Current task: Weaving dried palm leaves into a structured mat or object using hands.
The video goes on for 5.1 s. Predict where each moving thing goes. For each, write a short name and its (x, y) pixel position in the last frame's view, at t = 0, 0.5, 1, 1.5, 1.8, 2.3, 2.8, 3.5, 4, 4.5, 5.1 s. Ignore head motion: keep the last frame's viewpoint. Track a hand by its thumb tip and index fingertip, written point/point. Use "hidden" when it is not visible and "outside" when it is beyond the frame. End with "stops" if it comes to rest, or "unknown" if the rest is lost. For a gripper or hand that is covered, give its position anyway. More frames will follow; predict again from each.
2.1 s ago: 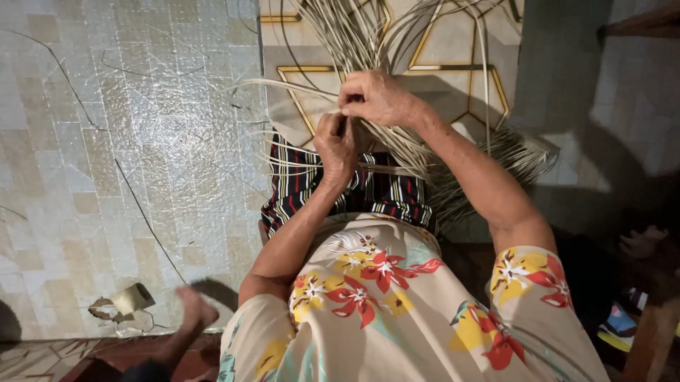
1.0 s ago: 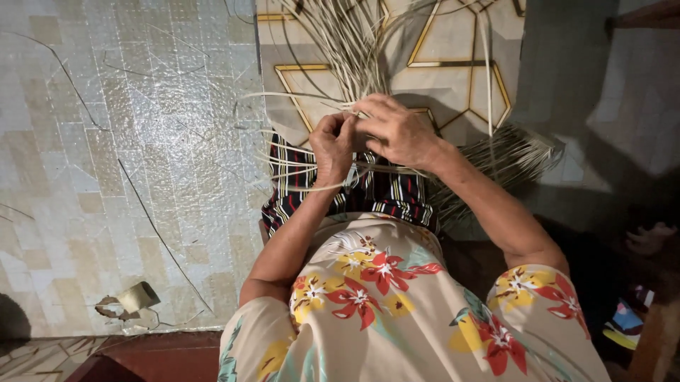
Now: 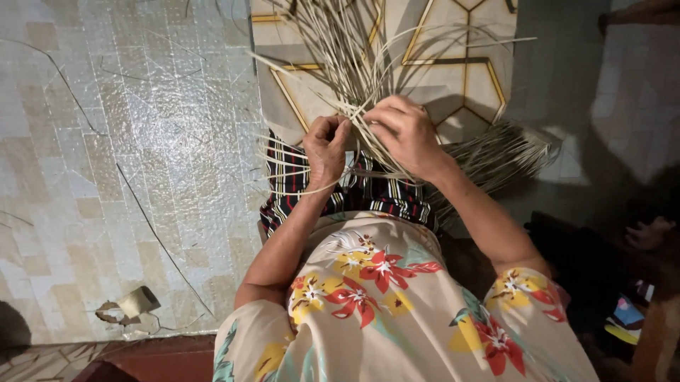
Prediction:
right hand: (371, 125)/(363, 119) (359, 132)/(363, 126) (354, 120)/(343, 123) (353, 124)/(337, 134) (343, 117)/(332, 127) (353, 98)/(352, 96) (350, 77)/(361, 90) (352, 95)/(362, 109) (340, 114)/(342, 113) (356, 133)/(358, 128) (359, 125)/(363, 124)

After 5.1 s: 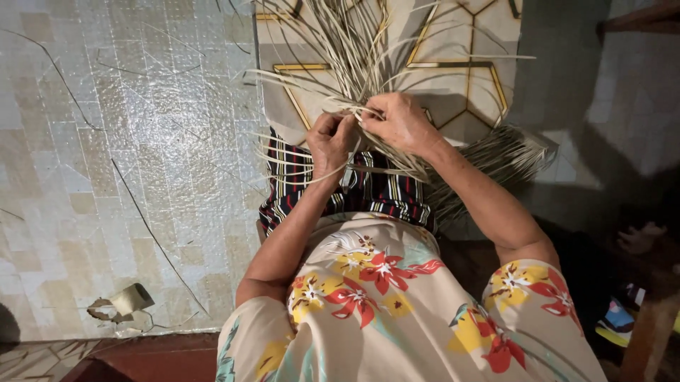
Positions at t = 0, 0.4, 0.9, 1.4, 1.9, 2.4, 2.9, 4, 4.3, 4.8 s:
right hand: (364, 125)/(368, 124) (358, 111)/(354, 116) (345, 114)/(344, 109) (348, 112)/(346, 111) (353, 135)/(353, 123) (364, 118)/(371, 114) (367, 131)/(374, 129) (353, 95)/(349, 103) (340, 115)/(356, 114) (367, 113)/(378, 107)

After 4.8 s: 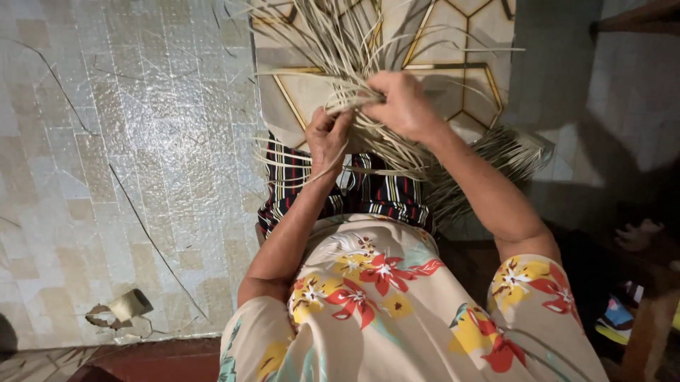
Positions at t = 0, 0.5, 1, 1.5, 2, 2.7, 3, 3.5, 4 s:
right hand: (364, 116)/(374, 110) (364, 117)/(382, 115) (347, 121)/(360, 121) (354, 100)/(360, 104) (346, 100)/(351, 97) (382, 116)/(387, 111) (370, 121)/(391, 88) (506, 75)/(500, 61) (354, 154)/(372, 113)

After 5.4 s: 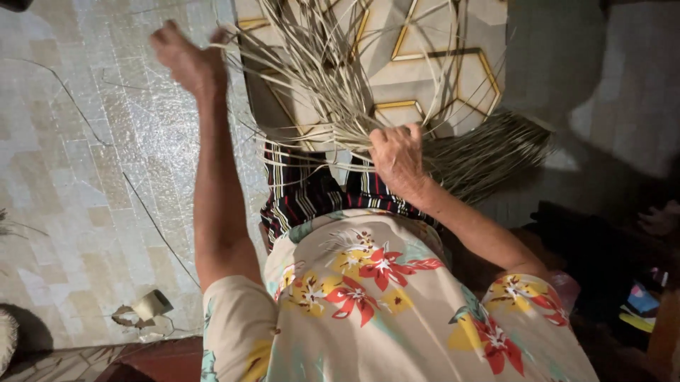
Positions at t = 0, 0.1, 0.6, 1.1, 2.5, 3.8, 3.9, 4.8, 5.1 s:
partly woven palm leaf piece with loose strands: (356, 117) (354, 118) (347, 119) (344, 112) (368, 115) (370, 119) (367, 112) stops
left hand: (217, 32)/(176, 21) (174, 41)/(151, 31) (341, 136)/(333, 135) (334, 123)/(336, 120) (301, 5)/(286, 4) (352, 96)/(350, 102) (335, 98)/(337, 94) (327, 173)/(321, 182) (324, 181)/(320, 175)
right hand: (370, 137)/(375, 145) (372, 137)/(376, 141) (369, 142)/(375, 133) (348, 123)/(353, 124) (380, 124)/(388, 138) (374, 146)/(381, 135) (366, 162)/(373, 169) (355, 161)/(358, 160) (347, 167)/(349, 172)

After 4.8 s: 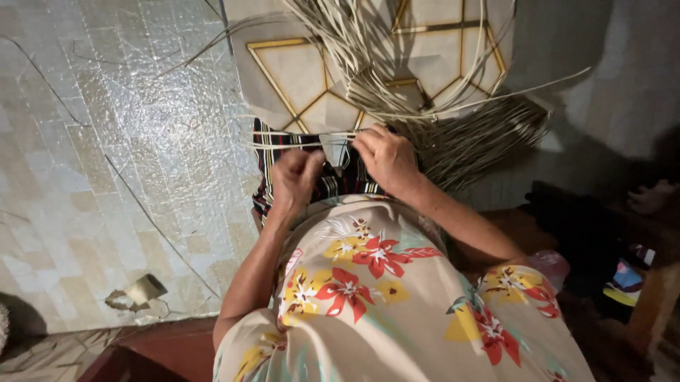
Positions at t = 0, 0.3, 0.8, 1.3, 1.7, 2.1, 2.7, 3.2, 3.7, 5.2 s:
single thin palm leaf strip: (310, 145) (310, 147) (306, 149) (322, 166) (337, 173) (336, 192) (341, 181) (353, 135) (366, 136) (381, 88)
left hand: (323, 156)/(317, 166) (320, 164)/(315, 158) (313, 169)/(310, 168) (320, 161)/(340, 167) (354, 165)/(353, 156) (281, 83)/(278, 89) (219, 24)/(213, 25) (340, 129)/(339, 120) (361, 135)/(367, 132) (373, 94)/(375, 90)
right hand: (353, 143)/(355, 142) (344, 149)/(346, 154) (339, 151)/(344, 156) (340, 175)/(344, 175) (338, 186)/(342, 188) (352, 215)/(355, 212) (373, 205)/(363, 197) (366, 142)/(371, 134) (370, 134)/(368, 122) (387, 87)/(382, 89)

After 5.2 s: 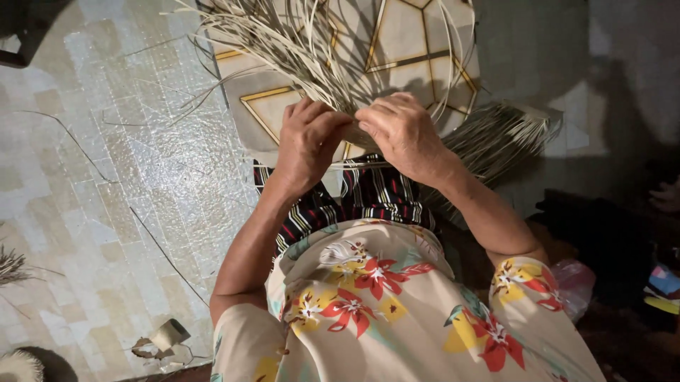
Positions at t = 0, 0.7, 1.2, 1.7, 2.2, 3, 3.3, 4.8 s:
partly woven palm leaf piece with loose strands: (351, 120) (334, 120) (339, 117) (332, 135) (331, 136) (331, 130) (329, 131) (337, 133)
single thin palm leaf strip: (354, 120) (375, 95) hidden hidden hidden hidden hidden hidden
left hand: (349, 126)/(350, 123) (308, 132)/(304, 139) (333, 121)/(330, 118) (318, 144)/(317, 139) (322, 147)/(319, 141) (323, 143)/(322, 142) (320, 139)/(321, 139) (329, 141)/(328, 139)
right hand: (359, 119)/(355, 121) (447, 54)/(443, 71) (353, 141)/(352, 134) (340, 149)/(340, 144) (339, 149)/(338, 150) (331, 135)/(319, 131) (326, 144)/(318, 121) (337, 144)/(345, 133)

